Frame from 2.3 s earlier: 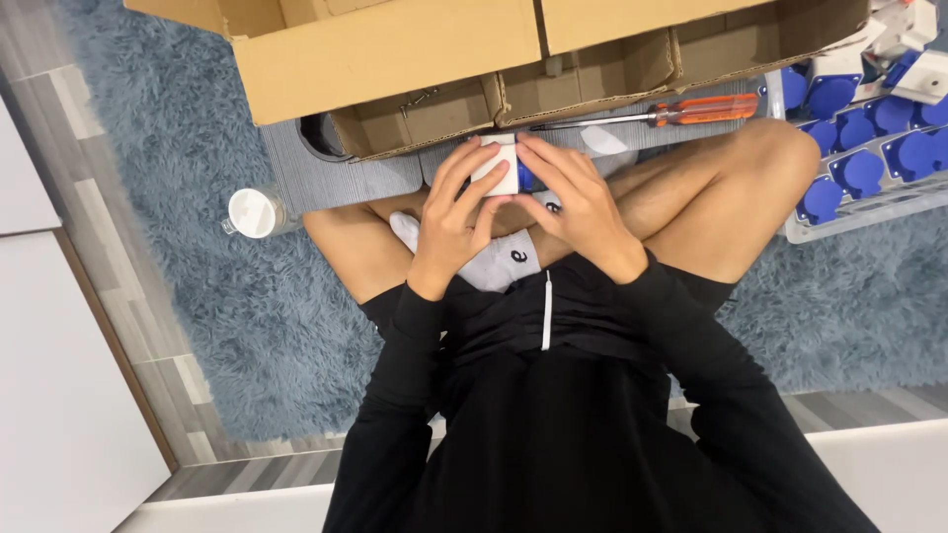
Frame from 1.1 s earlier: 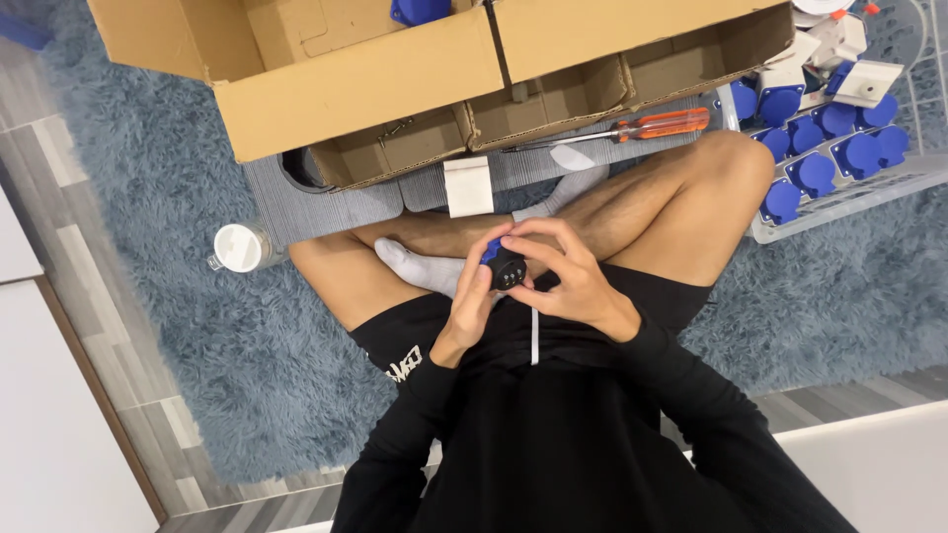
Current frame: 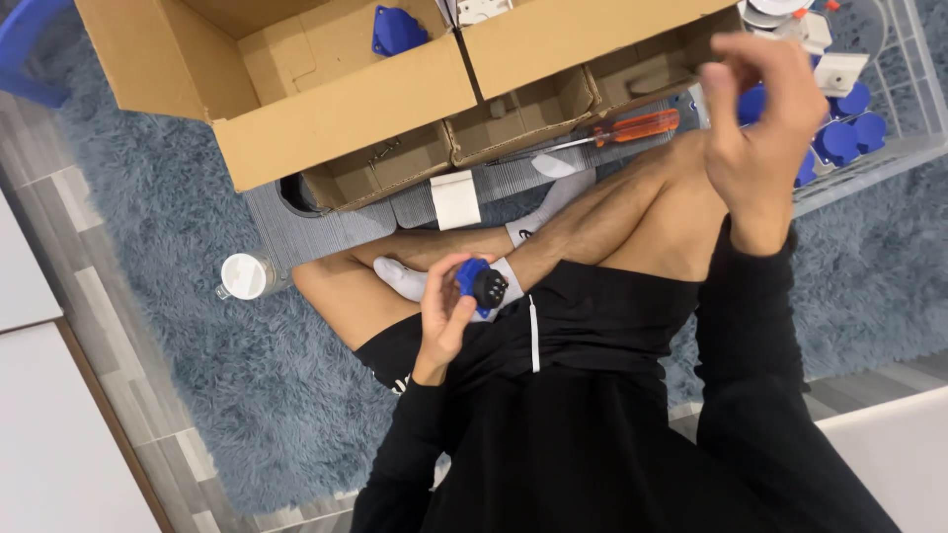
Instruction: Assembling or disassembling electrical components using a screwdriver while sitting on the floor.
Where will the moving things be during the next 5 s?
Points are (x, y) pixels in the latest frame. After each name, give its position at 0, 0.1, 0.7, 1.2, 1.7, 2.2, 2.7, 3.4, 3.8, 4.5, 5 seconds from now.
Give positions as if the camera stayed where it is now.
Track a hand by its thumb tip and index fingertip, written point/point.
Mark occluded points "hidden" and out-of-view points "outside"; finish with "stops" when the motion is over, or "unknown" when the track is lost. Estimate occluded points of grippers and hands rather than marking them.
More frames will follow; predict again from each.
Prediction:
blue socket insert with black terminal block: (481, 284) (486, 286) (472, 287) (461, 276) (447, 264) (460, 260) (458, 259) (442, 263) (444, 266) (429, 258) (449, 268)
orange-handled screwdriver: (604, 135) (604, 135) (621, 133) (600, 198) (562, 272) (571, 262) (561, 268) (549, 261) (541, 271) (537, 265) (543, 273)
left hand: (473, 296)/(470, 255) (479, 300)/(471, 255) (482, 301)/(457, 275) (484, 305)/(455, 253) (494, 269)/(447, 233) (488, 261)/(465, 233) (485, 263)/(470, 237) (470, 257)/(448, 240) (468, 263)/(457, 250) (464, 253)/(435, 235) (477, 260)/(459, 245)
right hand: (717, 62)/(714, 51) (699, 76)/(709, 51) (574, 146)/(571, 143) (594, 203)/(577, 194) (545, 273)/(523, 261) (551, 263)/(523, 257) (532, 267)/(507, 262) (529, 258)/(500, 260) (516, 273)/(491, 275) (520, 263)/(492, 267) (520, 275)/(488, 272)

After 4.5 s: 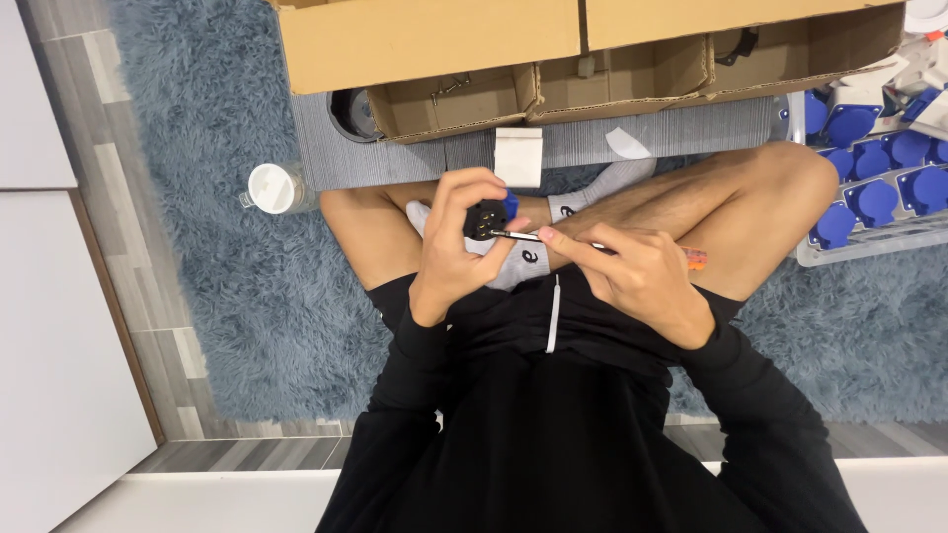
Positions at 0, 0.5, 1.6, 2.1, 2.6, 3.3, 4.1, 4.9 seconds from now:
blue socket insert with black terminal block: (490, 215) (506, 231) (514, 240) (536, 247) (537, 256) (539, 262) (534, 244) (539, 233)
orange-handled screwdriver: (610, 249) (618, 259) (688, 137) stops
left hand: (527, 218)/(504, 192) (537, 228)/(524, 208) (493, 227)/(523, 212) (512, 228)/(549, 215) (522, 233)/(557, 239) (516, 219)/(555, 225) (558, 269)/(536, 209) (548, 259)/(529, 200)
right hand: (581, 241)/(551, 240) (578, 255)/(546, 244) (611, 192)/(616, 170) (517, 268)/(534, 217) (582, 248)/(555, 231) (520, 298)/(541, 240) (554, 251)/(554, 208) (565, 243)/(560, 211)

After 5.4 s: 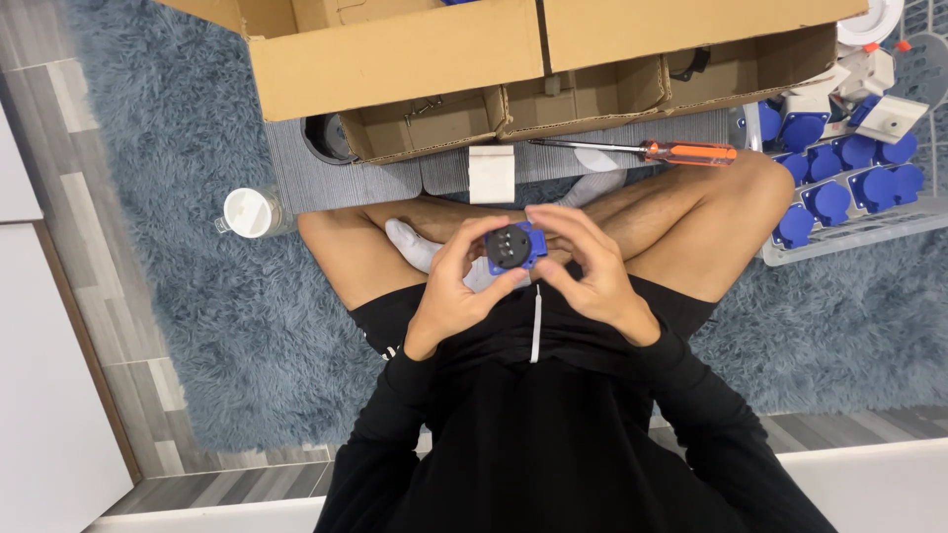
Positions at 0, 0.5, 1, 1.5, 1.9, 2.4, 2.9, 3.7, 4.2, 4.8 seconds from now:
blue socket insert with black terminal block: (514, 247) (516, 250) (522, 252) (518, 249) (515, 252) (516, 254) (488, 220) outside outside hidden
left hand: (525, 273)/(505, 215) (510, 259)/(505, 212) (531, 283)/(504, 213) (518, 273)/(506, 228) (521, 274)/(503, 212) (531, 283)/(506, 213) (502, 241)/(485, 191) (455, 72)/(446, 33) (515, 210)/(471, 161) (513, 198)/(472, 177)
right hand: (538, 260)/(532, 215) (541, 257)/(532, 237) (546, 258)/(543, 223) (552, 250)/(541, 213) (541, 258)/(534, 237) (540, 259)/(534, 227) (537, 248)/(535, 240) (551, 253)/(548, 250) (530, 239)/(525, 230) (545, 214)/(535, 201)

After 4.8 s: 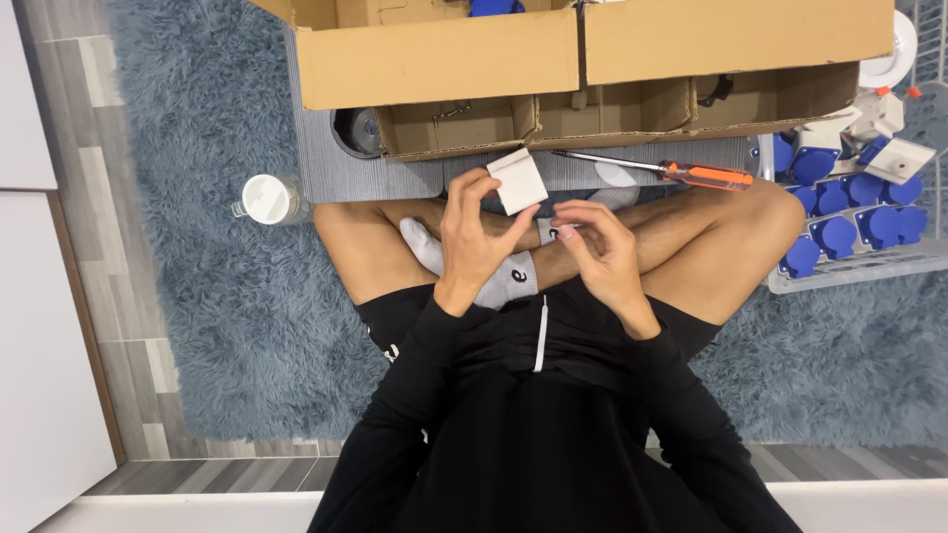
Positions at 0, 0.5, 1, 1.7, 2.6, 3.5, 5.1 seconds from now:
white plastic socket housing: (517, 181) (545, 226) (539, 235) (546, 236) (549, 243) (541, 243) hidden
left hand: (534, 208)/(497, 184) (537, 257)/(510, 198) (511, 257)/(528, 196) (546, 277)/(543, 217) (546, 281)/(547, 246) (545, 280)/(533, 223) (518, 268)/(518, 250)
right hand: (565, 226)/(556, 212) (581, 219)/(560, 190) (545, 270)/(570, 215) (549, 268)/(576, 208) (563, 256)/(560, 212) (570, 266)/(552, 213) unknown

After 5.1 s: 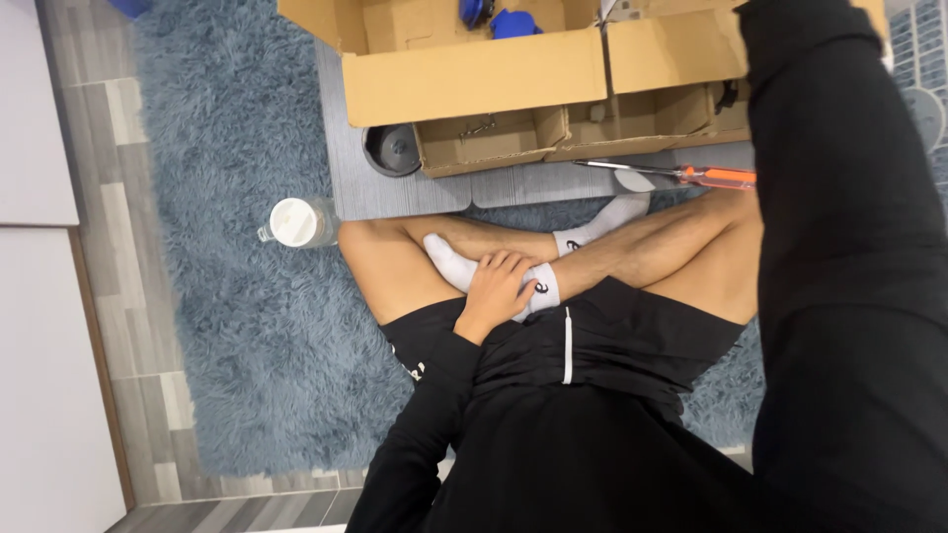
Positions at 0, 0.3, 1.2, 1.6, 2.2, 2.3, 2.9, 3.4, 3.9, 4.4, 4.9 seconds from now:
white socket assembly with blue lid: (892, 161) (892, 161) (892, 161) (907, 173) (866, 172) (867, 169) (824, 226) (553, 344) (555, 314) (550, 232) (548, 219)
left hand: (536, 282)/(535, 264) (537, 282)/(537, 264) (550, 283)/(547, 269) (552, 282)/(553, 269) (543, 280)/(542, 269) (542, 279)/(540, 268) (565, 277)/(571, 269) (538, 295)/(572, 295) (535, 302)/(565, 263) (565, 252)/(549, 208) (542, 221)/(555, 203)

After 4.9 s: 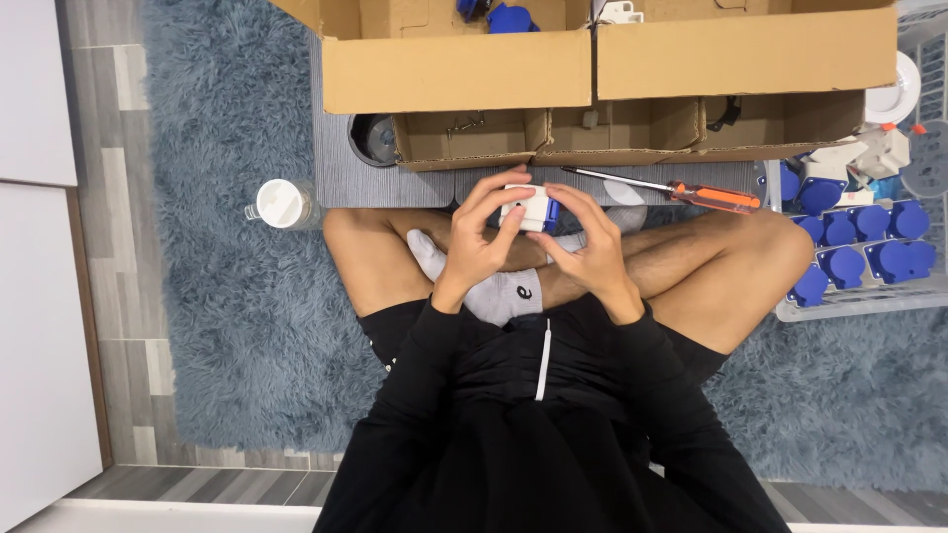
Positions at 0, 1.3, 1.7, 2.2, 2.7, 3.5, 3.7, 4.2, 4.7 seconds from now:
left hand: (522, 209)/(535, 192) (520, 210)/(540, 214) (544, 210)/(533, 199) (520, 212)/(535, 207) (545, 222)/(541, 200) (538, 222)/(538, 200) (519, 217)/(540, 207) (538, 211)/(526, 193) (505, 212)/(534, 204)

